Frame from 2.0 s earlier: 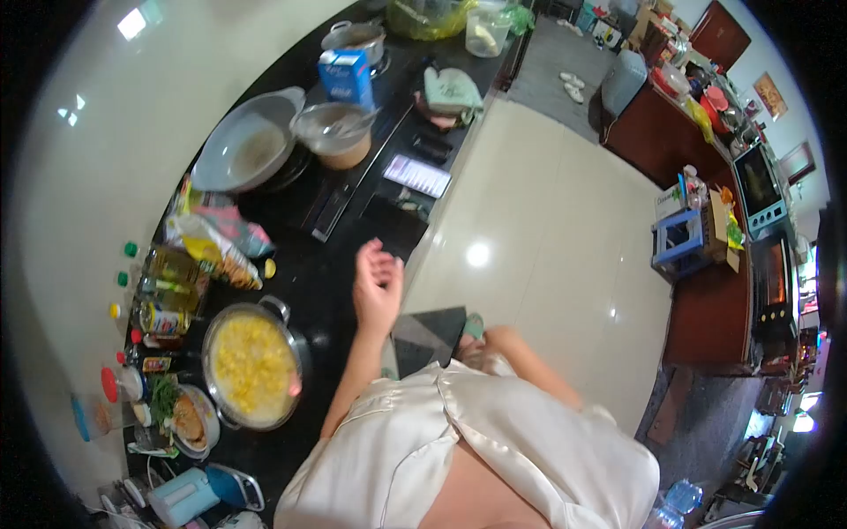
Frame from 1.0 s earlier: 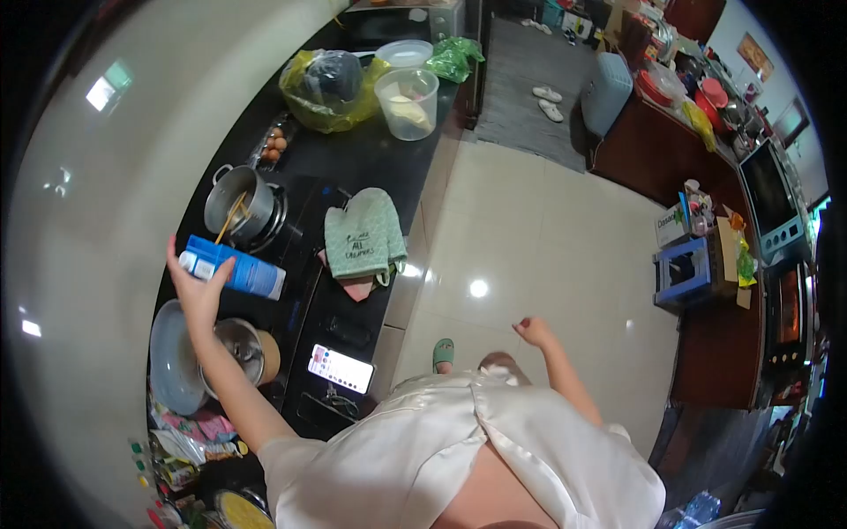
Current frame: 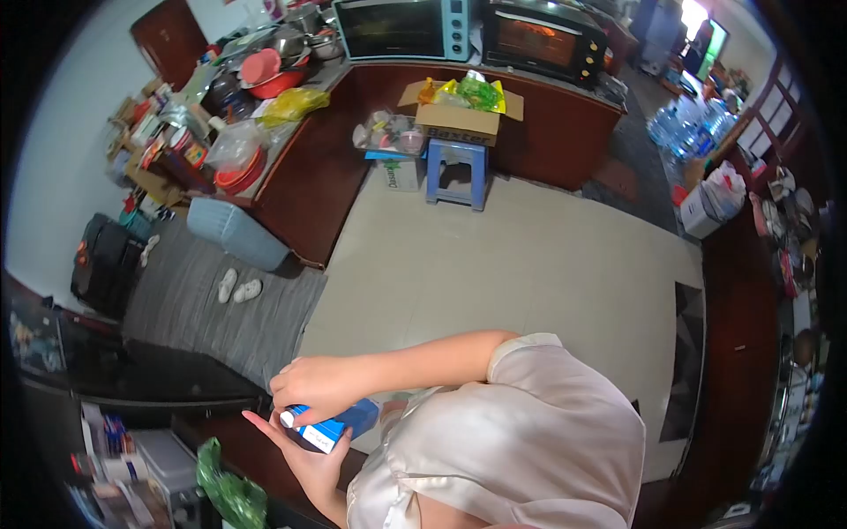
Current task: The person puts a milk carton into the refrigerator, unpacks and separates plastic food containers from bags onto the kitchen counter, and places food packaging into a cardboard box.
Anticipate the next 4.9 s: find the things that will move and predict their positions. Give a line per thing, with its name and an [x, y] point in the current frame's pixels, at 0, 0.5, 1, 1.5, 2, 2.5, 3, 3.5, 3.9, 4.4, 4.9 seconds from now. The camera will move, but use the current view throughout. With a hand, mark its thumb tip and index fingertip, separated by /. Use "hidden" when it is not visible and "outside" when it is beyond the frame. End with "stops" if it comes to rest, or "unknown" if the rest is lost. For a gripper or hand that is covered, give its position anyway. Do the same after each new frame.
blue milk carton: [331, 423] [203, 342] [137, 365] [127, 373] [107, 366] [101, 396] [100, 406] [121, 425] [121, 423] hidden hidden
refrigerator door: [165, 373] [165, 373] [165, 373] [147, 388] [147, 306] [140, 274] [145, 270] [139, 271] [139, 296] [147, 362] [156, 386]
left hand: [348, 434]/[246, 410] [210, 346]/[163, 324] [150, 357]/[121, 384] [138, 367]/[122, 404] [123, 364]/[104, 386] [112, 396]/[99, 407] [110, 403]/[106, 408] [137, 413]/[139, 423] [165, 375]/[166, 379] [243, 452]/[248, 455] outside
right hand: [301, 423]/[289, 411] [187, 341]/[182, 335] [72, 355]/[70, 348] [71, 378]/[69, 368] [75, 273]/[78, 278] [76, 238]/[77, 242] [79, 236]/[80, 239] [78, 238]/[79, 240] [75, 263]/[75, 263] [69, 330]/[67, 327] [67, 369]/[64, 360]

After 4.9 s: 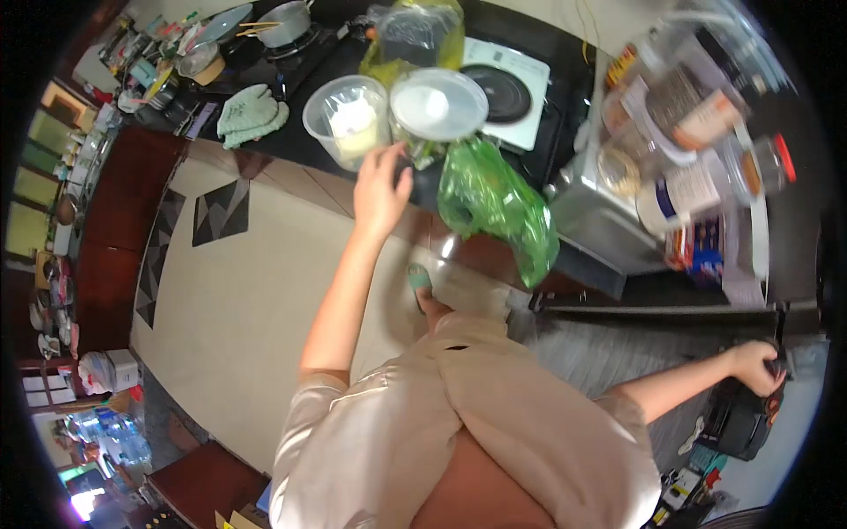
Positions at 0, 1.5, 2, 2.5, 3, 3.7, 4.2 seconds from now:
clear plastic tub: [348, 122] [324, 134] [326, 135] [307, 91] outside [654, 43] [657, 59]
round translucent lid: [438, 103] [329, 135] [327, 136] [297, 77] outside [676, 42] [678, 58]
clear jar with white lid: [423, 143] [423, 143] [423, 143] [422, 122] [422, 118] [427, 97] [429, 89]
left hand: [406, 172]/[403, 146] [311, 85]/[312, 96] [314, 85]/[317, 93] [266, 58]/[281, 62] outside outside/[641, 7] [650, 19]/[640, 29]
right hand: [779, 354]/[782, 367] [338, 80]/[351, 88] [337, 79]/[352, 95] [398, 90]/[437, 81] [400, 123]/[445, 91] [463, 113]/[486, 107] [420, 114]/[453, 82]

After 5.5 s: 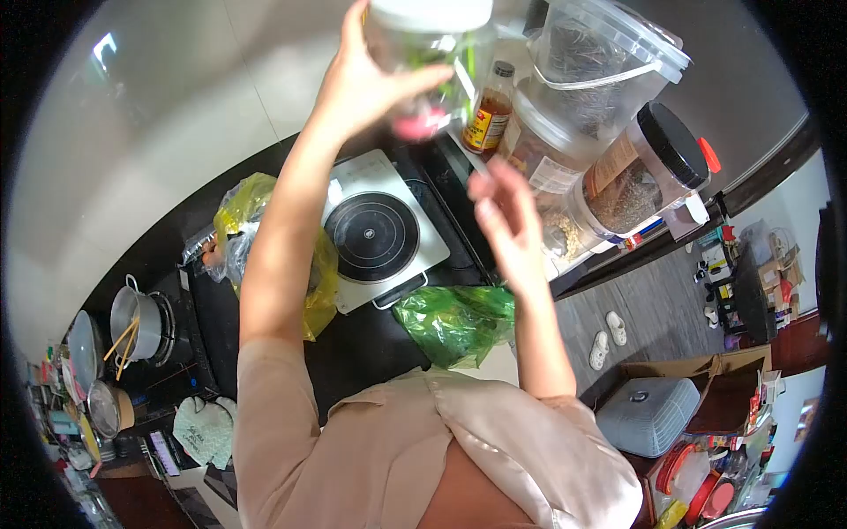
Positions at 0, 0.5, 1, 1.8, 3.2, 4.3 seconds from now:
clear jar with white lid: [426, 63] [468, 53] [491, 48] [482, 8] stops
yellow plastic bag: [278, 258] [278, 258] [278, 258] [249, 326] [219, 407] [223, 387]
clear plastic bag: [238, 254] [238, 254] [238, 254] [250, 275] [247, 387] [227, 395]
stack of black plastic trays: [268, 261] [268, 261] [268, 261] [259, 276] [276, 387] [276, 387]

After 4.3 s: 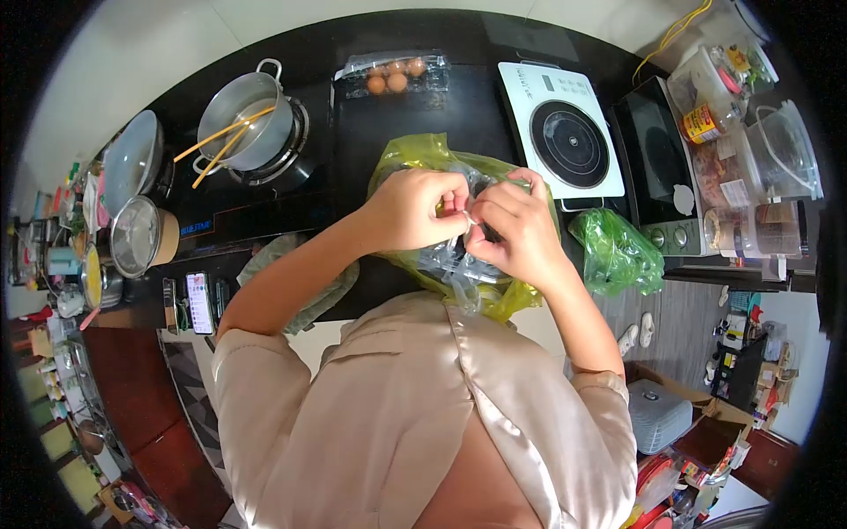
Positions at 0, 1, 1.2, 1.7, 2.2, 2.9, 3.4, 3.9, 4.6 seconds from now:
yellow plastic bag: [450, 218] [450, 218] [450, 218] [460, 234] [453, 254] [448, 298] [352, 236] stops
clear plastic bag: [461, 235] [476, 248] [474, 247] [455, 230] [458, 241] [448, 269] [428, 283] [439, 291] [439, 291]
stack of black plastic trays: [457, 245] [457, 245] [457, 245] [457, 245] [456, 213] [460, 236] [456, 227] [439, 245] [447, 241]
left hand: [462, 223]/[451, 211] [470, 223]/[470, 219] [456, 221]/[462, 216] [331, 235]/[339, 204] [422, 205]/[427, 179] [375, 256]/[370, 225] [373, 245]/[377, 232] [370, 256]/[316, 198] [411, 269]/[393, 183]
right hand: [479, 232]/[484, 220] [491, 245]/[495, 232] [503, 262]/[500, 248] [575, 252]/[580, 247] [491, 217]/[497, 184] [543, 243]/[557, 232] [525, 292]/[525, 254] [429, 281]/[403, 201] [516, 169]/[520, 121]

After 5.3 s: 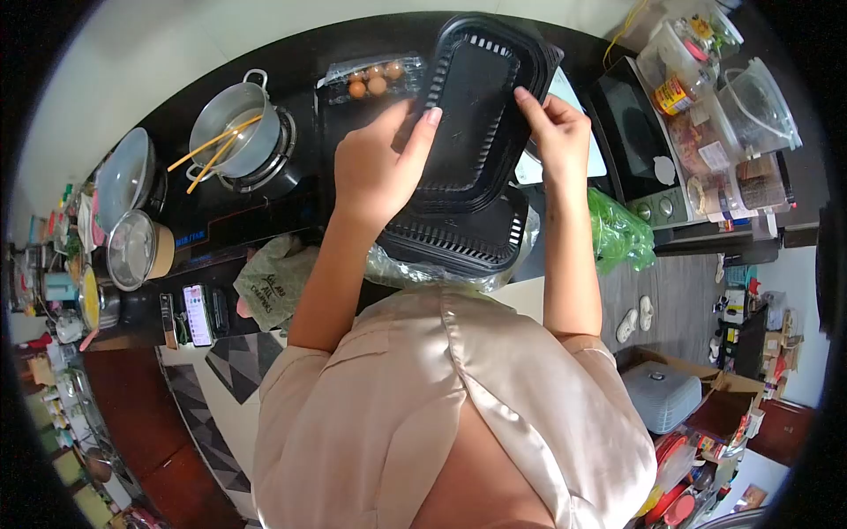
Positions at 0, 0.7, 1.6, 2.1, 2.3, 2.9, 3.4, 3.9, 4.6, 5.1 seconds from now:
stack of black plastic trays: [454, 231] [443, 217] [478, 150] [532, 146] [531, 145] [540, 139] [483, 216] [456, 231] stops
black plastic tray: [474, 112] [432, 133] [480, 122] stops
black plastic tray: hidden hidden hidden hidden hidden [480, 129] [394, 56] [432, 49] [491, 72] [528, 79]
left hand: [430, 117]/[417, 113] [407, 274]/[372, 184] [468, 189]/[453, 140] [523, 138]/[518, 145] [525, 139]/[516, 152] [484, 111]/[456, 138] [372, 25]/[366, 29] [381, 1]/outside [465, 26]/[505, 24] [526, 77]/[532, 59]
right hand: [519, 94]/[523, 118] [461, 134]/[469, 127] [491, 170]/[496, 86] [533, 150]/[538, 88] [532, 150]/[535, 93] [541, 142]/[551, 105] [508, 163]/[489, 171] [485, 179]/[469, 168] [536, 115]/[523, 62] [603, 77]/[545, 58]

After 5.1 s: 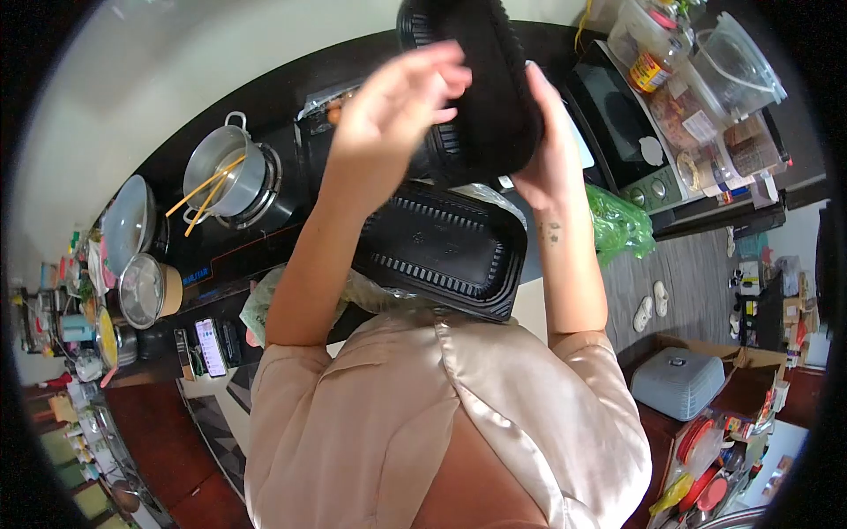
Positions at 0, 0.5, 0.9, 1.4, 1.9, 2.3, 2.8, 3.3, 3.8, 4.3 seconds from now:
black plastic tray: [420, 141] [420, 141] [420, 141] [420, 141] [420, 141] [420, 141] [420, 141] [420, 141] [414, 136] [412, 110]
black plastic tray: [470, 86] [469, 80] [478, 72] [514, 50] [484, 73] [375, 42] [332, 139] [332, 160] [339, 156] [339, 156]
black plastic tray: hidden hidden [496, 75] [530, 50] [523, 80] [550, 106] [534, 122] [531, 129] [537, 123] [556, 129]
left hand: [443, 89]/[455, 67] [452, 94]/[456, 82] [437, 77]/[470, 70] [507, 60]/[505, 49] [481, 55]/[471, 62] [322, 35]/[313, 39] [361, 128]/[355, 128] [322, 209]/[329, 196] [386, 148]/[379, 131] [386, 120]/[369, 128]
right hand: [538, 66]/[480, 61] [465, 147]/[509, 44] [467, 144]/[513, 43] [498, 89]/[539, 22] [554, 71]/[556, 62] [622, 130]/[611, 129] [574, 162]/[567, 164] [570, 168]/[564, 171] [572, 168]/[562, 167] [569, 160]/[561, 161]

